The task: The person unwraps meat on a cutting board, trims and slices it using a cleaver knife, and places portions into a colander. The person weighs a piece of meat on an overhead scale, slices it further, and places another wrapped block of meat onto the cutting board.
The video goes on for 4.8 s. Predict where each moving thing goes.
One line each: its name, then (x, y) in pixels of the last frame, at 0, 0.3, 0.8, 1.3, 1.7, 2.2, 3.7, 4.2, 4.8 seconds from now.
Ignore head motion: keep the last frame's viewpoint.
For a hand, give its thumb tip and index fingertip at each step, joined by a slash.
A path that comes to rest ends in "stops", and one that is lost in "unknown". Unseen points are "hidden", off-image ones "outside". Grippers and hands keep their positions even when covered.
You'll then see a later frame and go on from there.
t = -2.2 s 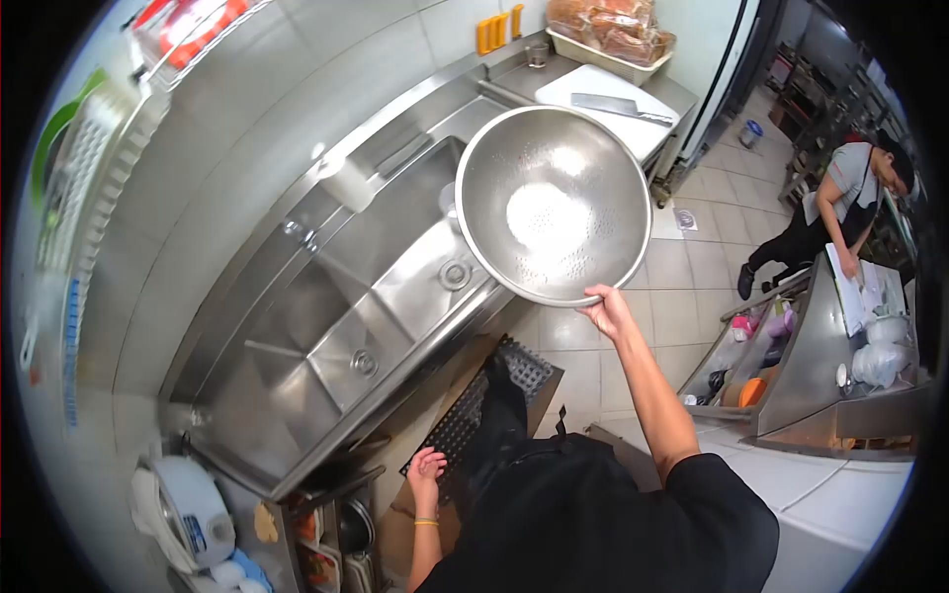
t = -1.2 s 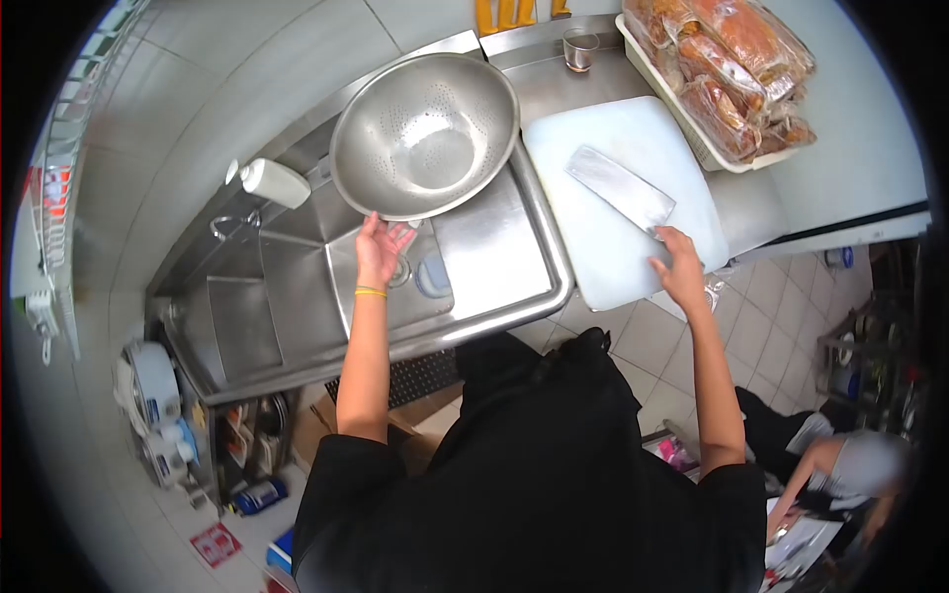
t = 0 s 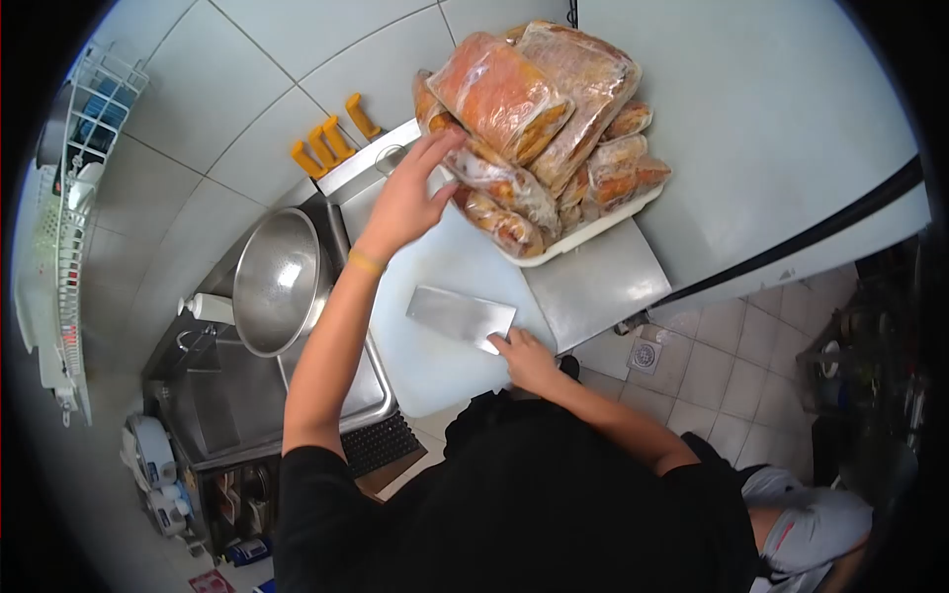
steel cleaver: (467, 319) (473, 322) (472, 332) (472, 332) (472, 332) (481, 356) (486, 270) (467, 258) (467, 258)
block of orange-skinned pork: (498, 96) (500, 100) (500, 100) (420, 105) (407, 307) (425, 283) (419, 317) (403, 338) (418, 328)
clear plastic wrap: (498, 96) (500, 100) (500, 100) (420, 105) (407, 307) (426, 282) (417, 324) (404, 347) (419, 334)
left hand: (447, 187)/(456, 140) (466, 66)/(459, 41) (471, 48)/(467, 55) (281, 98)/(284, 83) (360, 318)/(344, 314) (397, 329)/(390, 268) (381, 341)/(391, 317) (375, 346)/(383, 325) (383, 380)/(377, 360)
right hand: (512, 361)/(492, 340) (528, 345)/(519, 326) (541, 142)/(536, 152) (506, 151)/(502, 148) (471, 293)/(478, 287) (536, 395)/(512, 363) (521, 324)/(512, 298) (397, 308)/(372, 284) (432, 262)/(425, 251)

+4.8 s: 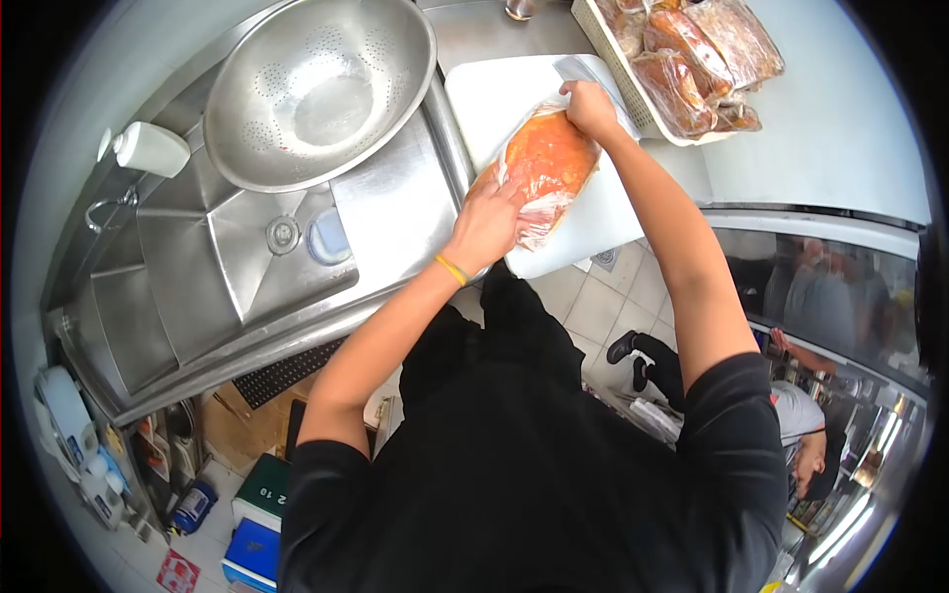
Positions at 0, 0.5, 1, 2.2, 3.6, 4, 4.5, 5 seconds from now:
steel cleaver: (578, 74) (578, 74) (578, 74) (578, 74) (664, 179) (664, 177) (672, 157) (646, 133)
block of orange-skinned pork: (544, 170) (541, 171) (523, 170) (324, 210) (566, 161) (596, 150) (632, 153) (591, 141)
clear plastic wrap: (543, 178) (543, 171) (599, 147) (240, 277) hidden hidden hidden hidden
left hand: (523, 227)/(522, 199) (495, 252)/(495, 233) (524, 206)/(478, 191) (221, 278)/(222, 258) (541, 150)/(512, 146) (568, 152)/(545, 127) (600, 164)/(599, 137) (584, 139)/(579, 120)
right hand: (576, 104)/(563, 89) (603, 98)/(592, 92) (599, 119)/(597, 126) (272, 304)/(258, 258) (664, 228)/(661, 203) (670, 230)/(666, 213) (674, 210)/(678, 208) (665, 193)/(663, 175)

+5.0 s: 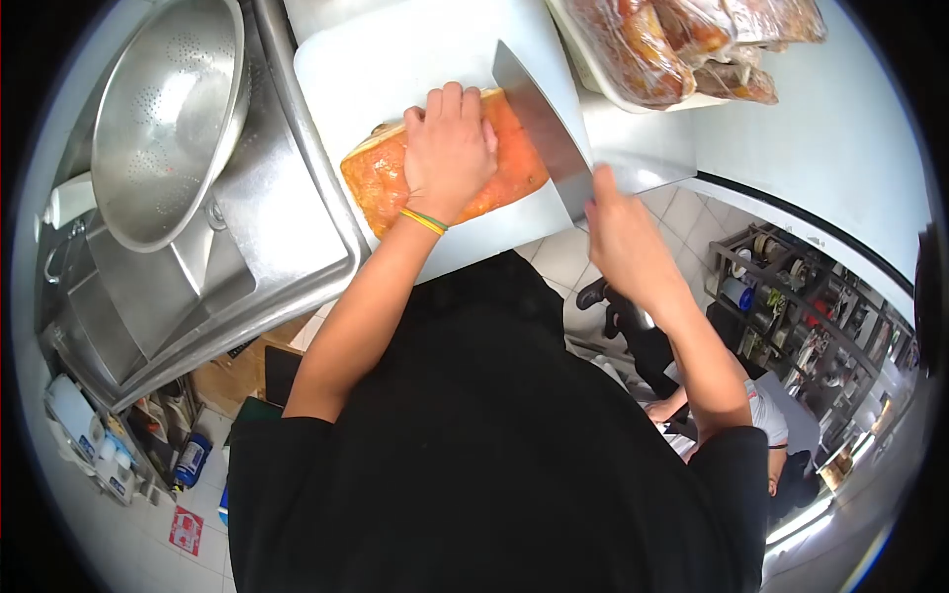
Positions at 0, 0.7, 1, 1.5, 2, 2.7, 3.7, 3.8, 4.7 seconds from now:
steel cleaver: (549, 141) (525, 119) (601, 91) (581, 227) (561, 244) (591, 183) (520, 150) (501, 106) (653, 132)
block of orange-skinned pork: (445, 163) (449, 168) (461, 174) (435, 144) (421, 158) (455, 120) (413, 154) stops
left hand: (482, 125)/(474, 98) (483, 126)/(479, 99) (465, 128)/(461, 100) (358, 180)/(348, 152) (328, 180)/(320, 152) (449, 88)/(456, 54) (455, 104)/(449, 85) (452, 106)/(447, 86) (507, 99)/(544, 68)
right hand: (593, 215)/(594, 188) (552, 175)/(560, 157) (630, 155)/(638, 138) (612, 287)/(615, 269) (599, 306)/(604, 289) (603, 250)/(616, 230) (547, 201)/(558, 168) (537, 178)/(549, 130) (669, 219)/(674, 202)

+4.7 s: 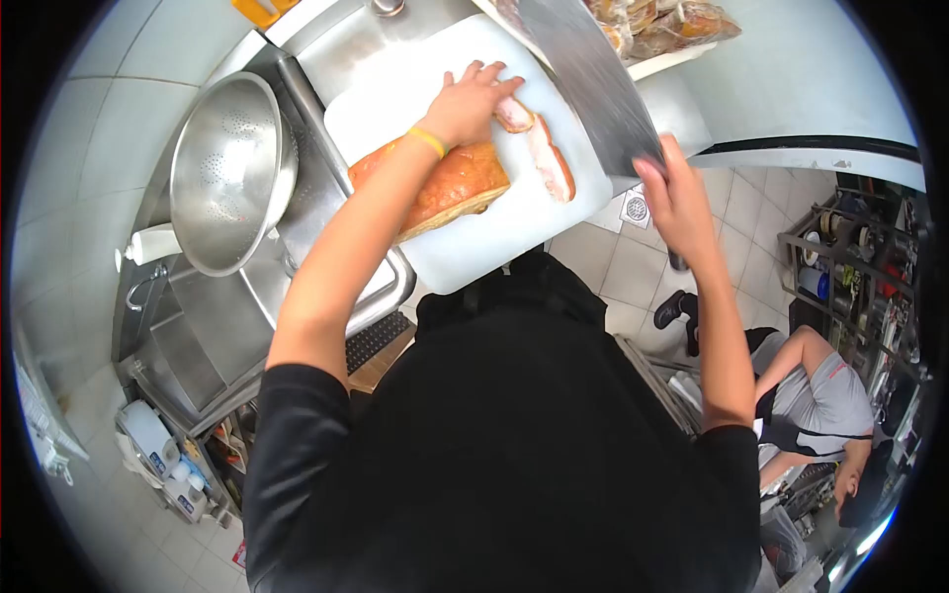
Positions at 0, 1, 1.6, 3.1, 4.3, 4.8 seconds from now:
steel cleaver: (596, 92) (615, 222) (543, 188) (466, 159) (463, 156) (442, 140)
block of orange-skinned pork: (437, 181) (437, 181) (440, 178) (477, 164) (475, 166) (469, 172)
thin pork slice: (552, 159) (309, 104) (256, 172) stops
thick pork end slice: (512, 113) (303, 104) (266, 186) stops
left hand: (490, 114)/(512, 79) (312, 121)/(300, 90) (377, 178)/(359, 140) (427, 218)/(431, 184) (424, 211)/(427, 179) (430, 152)/(409, 127)
right hand: (639, 164)/(642, 148) (640, 273)/(638, 258) (566, 261)/(572, 256) (517, 225)/(516, 203) (523, 231)/(512, 198) (493, 186)/(488, 157)

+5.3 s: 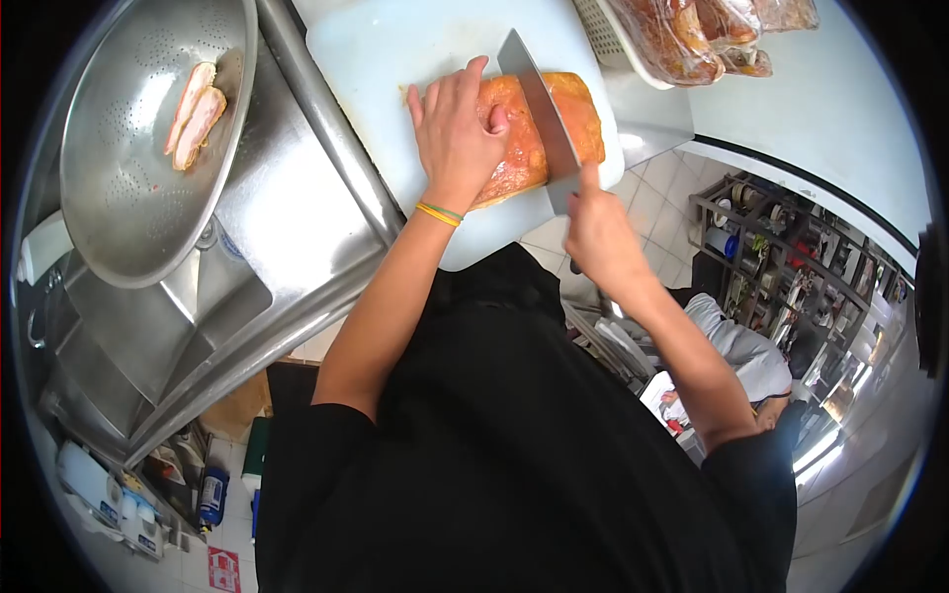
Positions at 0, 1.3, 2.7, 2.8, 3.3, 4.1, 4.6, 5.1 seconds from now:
steel cleaver: (543, 126) (525, 84) (488, 48) (455, 22) outside hidden hidden hidden
block of orange-skinned pork: (512, 138) (545, 135) (472, 134) stops
thin pork slice: (188, 107) (188, 107) (206, 84) (195, 90) (68, 395) (257, 516) (249, 494) (237, 490)
thick pork end slice: (200, 127) (200, 127) (213, 100) (205, 102) (80, 410) (267, 514) (256, 498) (242, 495)
cut chunk of orange-skinned pork: hidden (602, 92) (597, 74) (562, 58) stops
left hand: (493, 107)/(483, 60) (523, 114)/(548, 103) (209, 121)/(217, 62) (204, 118)/(206, 64) (61, 410)/(46, 349) (253, 522)/(245, 514) (247, 497)/(251, 487) (239, 495)/(244, 483)
right hand: (572, 207)/(583, 179) (596, 172)/(596, 141) (584, 135)/(584, 109) (559, 92)/(553, 68) (508, 21)/(488, 2) (165, 500)/(160, 498) (179, 409)/(181, 407) (165, 395)/(167, 394)

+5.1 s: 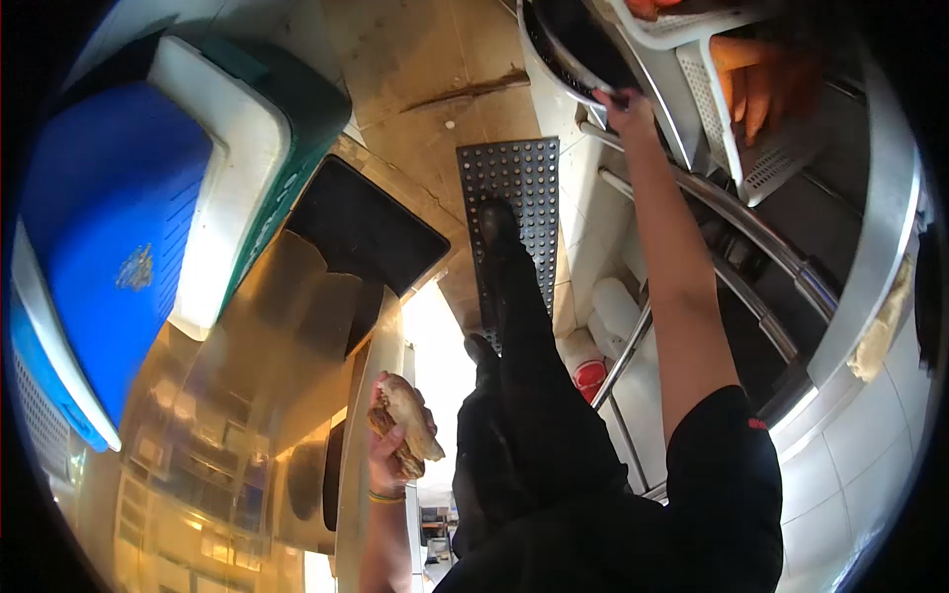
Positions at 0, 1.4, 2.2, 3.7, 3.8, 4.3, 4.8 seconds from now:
thin pork slice: (412, 418) (617, 586) (546, 579) (535, 551) (536, 558) (585, 570) (623, 567)
thick pork end slice: (397, 440) (597, 580) (547, 581) (535, 545) (535, 552) (580, 567) (619, 566)
large steel colander with handles: (578, 47) outside outside (537, 563) (539, 571) (586, 589) (623, 587)
left hand: (398, 432)/(385, 380) outside (581, 577)/(583, 578) (571, 563)/(581, 562) (575, 563)/(585, 562) (584, 562)/(595, 560) (582, 552)/(593, 548)
right hand: (616, 86)/(611, 88) (558, 582)/(558, 579) outside (510, 563)/(511, 560) (511, 572)/(512, 569) (551, 591)/(553, 589) (591, 578)/(598, 571)

